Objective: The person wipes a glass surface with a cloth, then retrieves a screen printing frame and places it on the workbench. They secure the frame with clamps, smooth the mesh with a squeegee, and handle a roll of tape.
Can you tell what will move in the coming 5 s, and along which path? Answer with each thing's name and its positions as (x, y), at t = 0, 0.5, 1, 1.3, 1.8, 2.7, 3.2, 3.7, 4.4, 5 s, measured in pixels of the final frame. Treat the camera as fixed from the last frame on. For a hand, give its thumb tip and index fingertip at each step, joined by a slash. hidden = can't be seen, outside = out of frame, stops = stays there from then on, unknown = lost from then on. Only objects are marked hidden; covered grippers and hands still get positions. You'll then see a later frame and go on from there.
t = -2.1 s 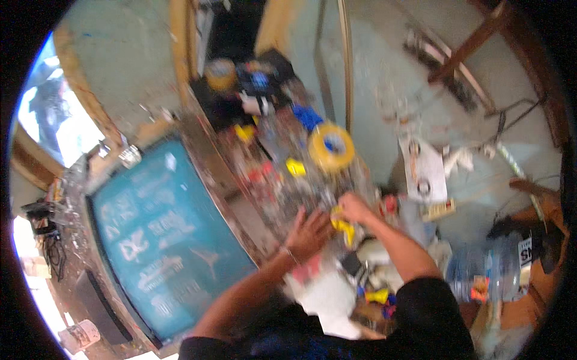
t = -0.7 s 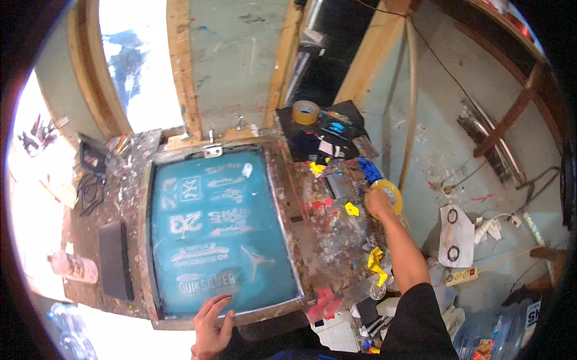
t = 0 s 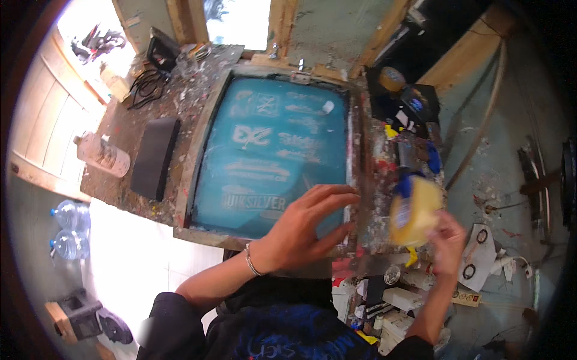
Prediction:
clear yellowish tape roll: (416, 211) (326, 251) (334, 246) (367, 289) (399, 287) (387, 290) (397, 253) (385, 244) (366, 250) (359, 258)
blue fabric strip: (403, 189) (347, 220) (347, 220) (325, 214) (452, 181) (432, 185) stops
dark navy fabric scrap: (405, 175) (404, 178) (404, 178) (404, 178) (404, 178) (412, 178) (431, 175) stops
left hand: (342, 232)/(354, 199) (325, 268)/(335, 247) (318, 267)/(329, 248) (306, 222)/(310, 206) (454, 173)/(453, 165) (412, 175)/(408, 167) (396, 257)/(411, 240) (374, 257)/(390, 243) (357, 257)/(360, 252) (349, 265)/(351, 256)
right hand: (424, 232)/(428, 213) (332, 273)/(342, 234) (326, 273)/(342, 236) (368, 308)/(386, 276) (395, 305)/(416, 282) (388, 307)/(401, 287) (391, 271)/(406, 256) (370, 263)/(390, 244) (349, 270)/(371, 247) (344, 277)/(364, 253)

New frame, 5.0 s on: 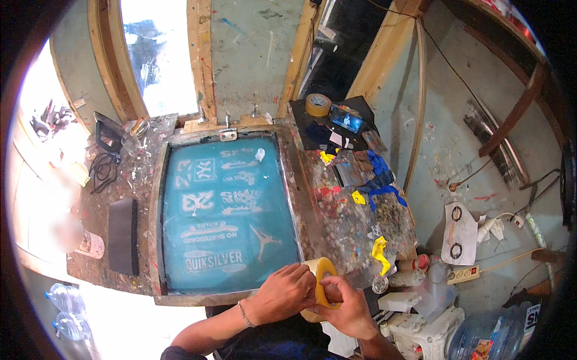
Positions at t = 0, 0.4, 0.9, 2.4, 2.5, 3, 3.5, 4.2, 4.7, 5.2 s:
clear yellowish tape roll: (319, 286) (317, 287) (290, 287) (200, 296) (199, 297) (197, 297) (194, 293) (187, 292) stops
left hand: (312, 295)/(309, 288) (307, 294)/(304, 285) (302, 323)/(289, 288) (217, 319)/(206, 285) (216, 319)/(206, 286) (219, 318)/(210, 292) (223, 316)/(206, 289) (220, 312)/(204, 297) (221, 313)/(204, 296) (225, 319)/(205, 293)
right hand: (309, 307)/(323, 281) (315, 306)/(327, 281) (305, 312)/(313, 279) (207, 295)/(192, 278) (206, 297)/(192, 280) (208, 297)/(196, 283) (210, 296)/(197, 282) (211, 293)/(195, 280) (207, 291)/(193, 281) (206, 289)/(202, 284)

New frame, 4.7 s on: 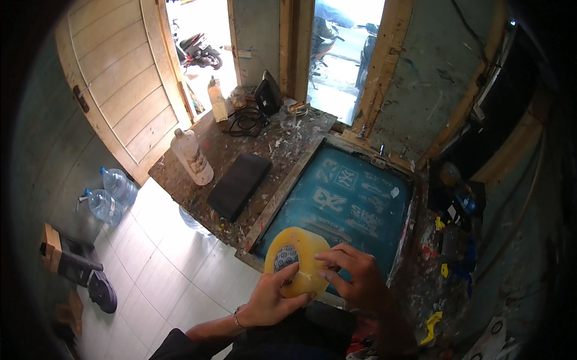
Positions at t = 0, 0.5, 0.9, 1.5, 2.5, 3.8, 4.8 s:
clear yellowish tape roll: (298, 264) (296, 267) (294, 269) (294, 267) (296, 285) (327, 279) (331, 347)
left hand: (312, 296)/(306, 275) (311, 303)/(308, 273) (309, 304)/(306, 279) (308, 299)/(304, 271) (300, 291)/(298, 266) (295, 264)/(293, 238) (326, 311)/(336, 313)
right hand: (323, 272)/(319, 258) (322, 270)/(323, 264) (320, 272)/(322, 266) (322, 268)/(315, 254) (313, 276)/(310, 272) (303, 309)/(330, 274) outside/(341, 343)

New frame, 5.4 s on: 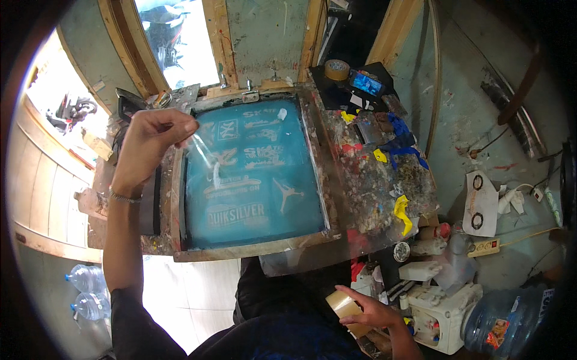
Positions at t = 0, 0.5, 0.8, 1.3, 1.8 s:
clear yellowish tape roll: (350, 311) (363, 295) (408, 269) (405, 261) (434, 189)
strip of clear tape: (215, 169) (196, 229) (62, 233) (70, 219) (85, 178)
left hand: (194, 123)/(195, 129) (77, 141)/(81, 136) (39, 199)/(39, 192) (48, 186)/(48, 180) (89, 140)/(87, 126)
right hand: (338, 322)/(338, 289) (359, 311)/(350, 303) (402, 329)/(386, 303) (407, 281)/(401, 267) (412, 186)/(418, 179)

